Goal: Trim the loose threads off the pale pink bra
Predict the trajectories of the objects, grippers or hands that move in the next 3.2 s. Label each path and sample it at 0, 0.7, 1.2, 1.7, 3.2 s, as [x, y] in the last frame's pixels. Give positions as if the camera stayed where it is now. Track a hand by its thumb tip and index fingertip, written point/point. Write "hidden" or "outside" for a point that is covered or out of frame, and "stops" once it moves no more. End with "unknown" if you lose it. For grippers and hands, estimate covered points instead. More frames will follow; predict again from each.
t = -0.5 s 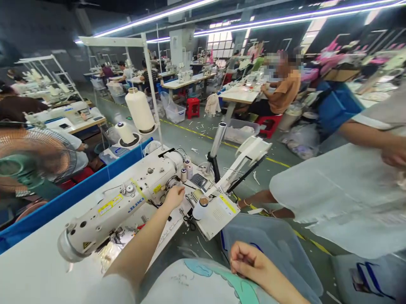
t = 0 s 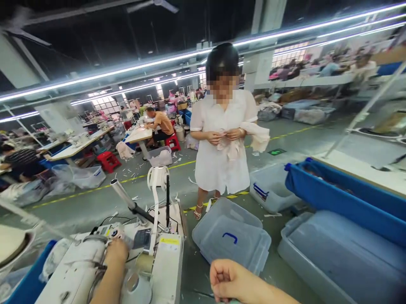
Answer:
pale pink thread cone: [125, 244] [114, 251] [144, 276] [160, 232] [180, 272]
right hand: [212, 297]/[215, 287] [201, 303]/[201, 292] outside/[221, 301] [183, 263]/[188, 263] [221, 252]/[220, 262]

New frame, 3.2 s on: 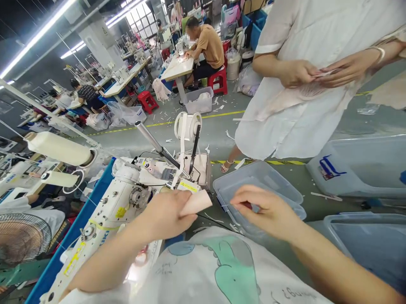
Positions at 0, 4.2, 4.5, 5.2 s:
pale pink thread cone: [194, 203] hidden [201, 211] [181, 207]

